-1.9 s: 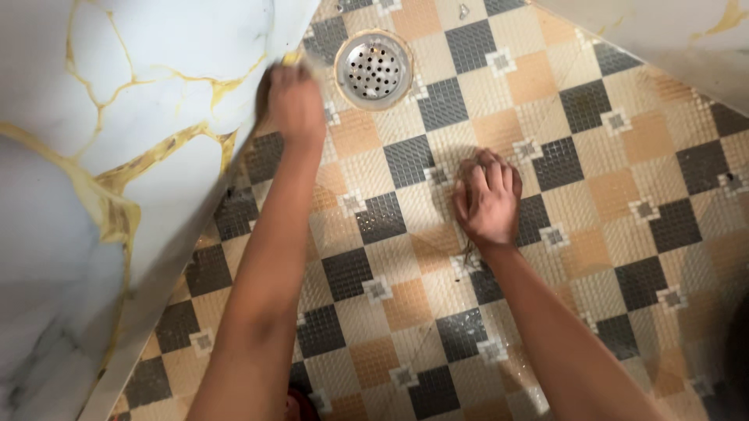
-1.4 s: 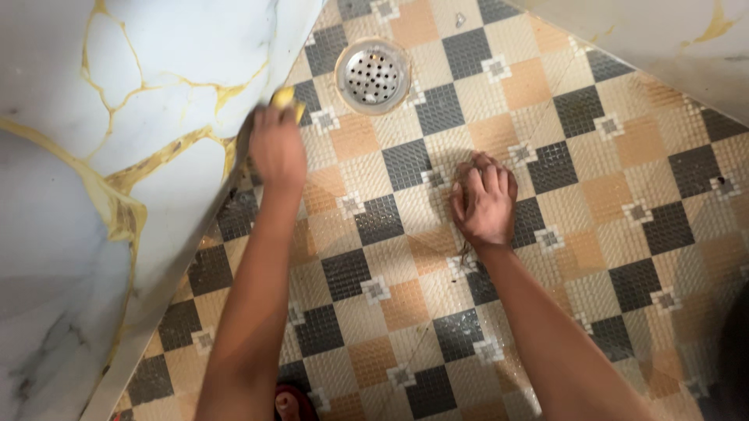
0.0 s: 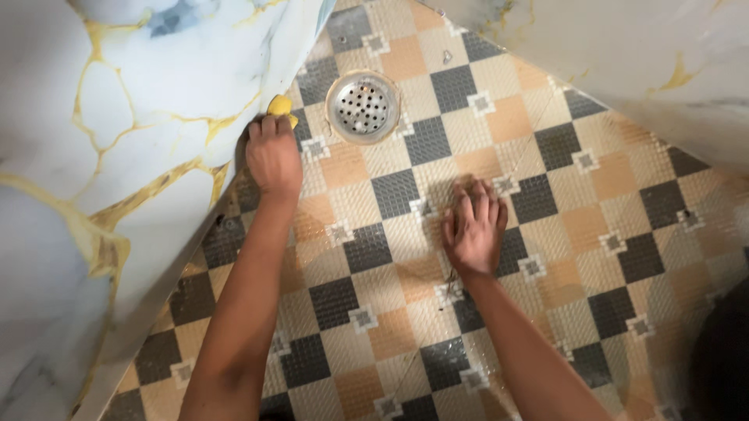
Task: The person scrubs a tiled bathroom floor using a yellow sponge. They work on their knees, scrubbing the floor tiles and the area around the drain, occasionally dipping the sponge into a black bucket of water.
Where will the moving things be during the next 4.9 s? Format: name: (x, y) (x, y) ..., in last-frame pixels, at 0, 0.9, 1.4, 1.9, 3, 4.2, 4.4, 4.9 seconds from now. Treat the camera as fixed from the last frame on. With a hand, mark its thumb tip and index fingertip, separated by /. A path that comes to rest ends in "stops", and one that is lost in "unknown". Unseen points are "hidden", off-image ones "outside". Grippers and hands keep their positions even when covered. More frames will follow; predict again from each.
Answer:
yellow sponge: (281, 110) (524, 110) outside (514, 66) (488, 109) (440, 126) (439, 120) (429, 114)
left hand: (284, 128)/(284, 116) (524, 137)/(522, 132) (397, 9)/(398, 20) (500, 84)/(502, 72) (466, 121)/(470, 116) (435, 158)/(437, 138) (434, 153)/(438, 133) (431, 160)/(431, 135)
right hand: (449, 212)/(460, 182) (463, 213)/(472, 187) (461, 215)/(469, 185) (461, 214)/(468, 184) (462, 205)/(471, 177) (462, 204)/(470, 175) (463, 200)/(470, 172) (455, 203)/(462, 176)

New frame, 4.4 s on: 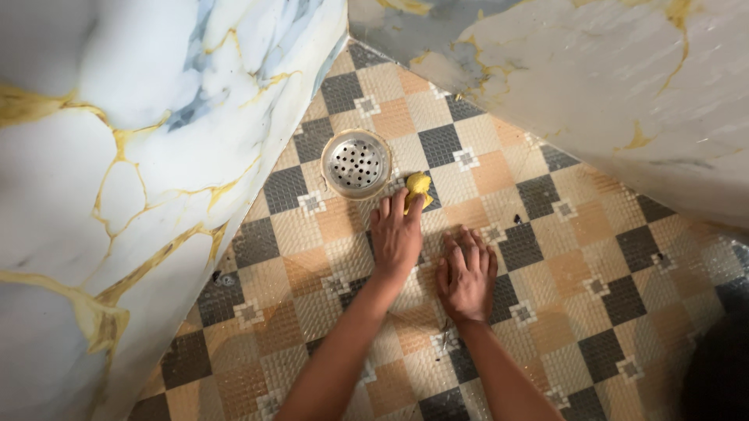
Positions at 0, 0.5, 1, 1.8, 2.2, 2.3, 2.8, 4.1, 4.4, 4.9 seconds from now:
yellow sponge: (418, 189) (408, 184) (442, 259) outside outside outside outside outside outside (562, 394)
large black bucket: (719, 372) (719, 372) (719, 372) outside outside outside outside hidden hidden hidden
left hand: (415, 211)/(418, 194) (412, 219)/(412, 196) (410, 205)/(412, 186) outside outside outside outside (541, 299)/(540, 280) (479, 245)/(472, 226) (463, 264)/(478, 240)
right hand: (445, 257)/(450, 230) (437, 261)/(442, 234) (502, 299)/(524, 262) outside outside outside outside outside/(691, 418) (543, 364)/(572, 328) (505, 317)/(519, 288)

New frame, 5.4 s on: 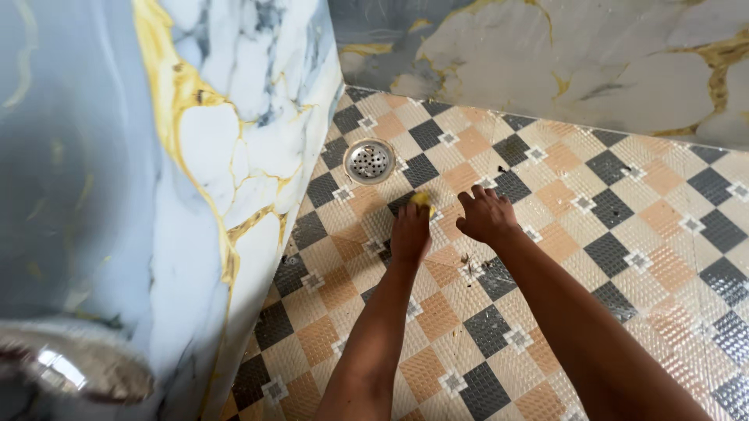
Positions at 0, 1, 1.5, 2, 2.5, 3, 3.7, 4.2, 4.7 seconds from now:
yellow sponge: (420, 202) (439, 254) (405, 227) (389, 224) (355, 211) (391, 220) (360, 214) (415, 232) (376, 205)
left hand: (421, 220)/(423, 210) (432, 248)/(440, 243) (407, 228)/(406, 214) (402, 223)/(396, 215) (359, 205)/(352, 197) (389, 227)/(388, 218) (370, 217)/(367, 211) (409, 238)/(410, 231) (378, 217)/(375, 207)
right hand: (460, 223)/(464, 197) (455, 239)/(462, 213) (447, 260)/(456, 223) (458, 269)/(459, 214) (455, 269)/(454, 214) (457, 270)/(454, 216) (454, 273)/(452, 219) (454, 274)/(453, 220) (453, 233)/(456, 211)

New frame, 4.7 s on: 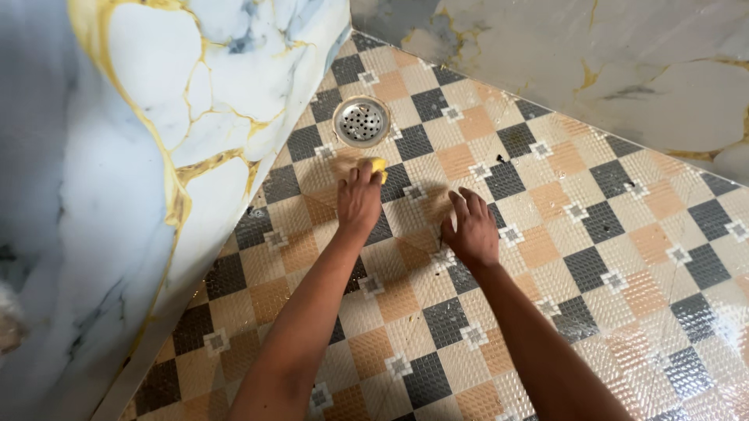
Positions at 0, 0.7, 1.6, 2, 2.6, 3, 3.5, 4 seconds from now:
yellow sponge: (377, 170) (361, 124) (382, 152) (407, 162) (382, 115) (326, 95) (352, 155) (360, 166)
left hand: (376, 186)/(375, 176) (360, 141)/(360, 131) (388, 166)/(384, 165) (396, 174)/(402, 160) (379, 125)/(381, 113) (335, 118)/(327, 114) (363, 175)/(355, 157) (366, 186)/(361, 166)
right hand: (450, 215)/(457, 193) (445, 225)/(449, 210) (445, 228)/(448, 214) (441, 228)/(446, 214) (412, 193)/(414, 176) (413, 194)/(414, 179) (414, 200)/(421, 172) (436, 239)/(447, 213)

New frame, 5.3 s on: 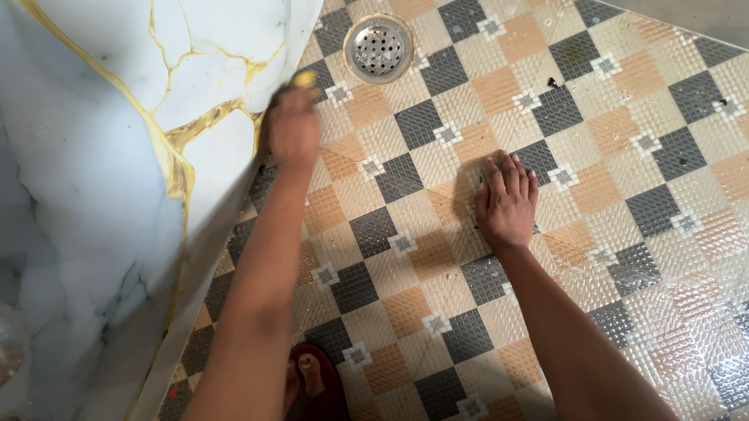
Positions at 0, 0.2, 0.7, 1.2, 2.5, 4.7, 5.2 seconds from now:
yellow sponge: (304, 81) (285, 112) (442, 172) (473, 159) (400, 86) hidden (313, 31)
left hand: (312, 106)/(307, 91) (294, 128)/(282, 117) (430, 179)/(431, 167) (464, 169)/(458, 159) (390, 105)/(393, 106) unknown
right hand: (484, 185)/(491, 158) (485, 184)/(491, 159) (485, 180)/(492, 154) (481, 179)/(488, 154) (477, 185)/(481, 160) (473, 129)/(487, 113) (474, 128)/(487, 111)

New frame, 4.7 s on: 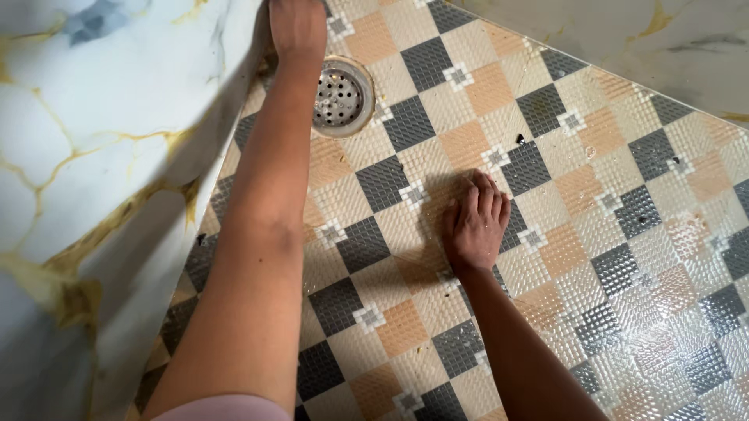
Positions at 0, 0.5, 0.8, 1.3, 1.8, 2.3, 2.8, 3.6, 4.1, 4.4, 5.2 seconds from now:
yellow sponge: hidden (276, 57) hidden hidden hidden (253, 94) (363, 168) (384, 86) (395, 229) (298, 173) (329, 193)
right hand: (456, 198)/(471, 179) (457, 197)/(471, 177) (458, 192)/(471, 171) (456, 190)/(468, 170) (453, 193)/(464, 174) (454, 203)/(464, 184) (480, 267)/(484, 243) (471, 257)/(476, 235) (476, 273)/(479, 253) (474, 293)/(479, 269) (484, 298)/(493, 268)

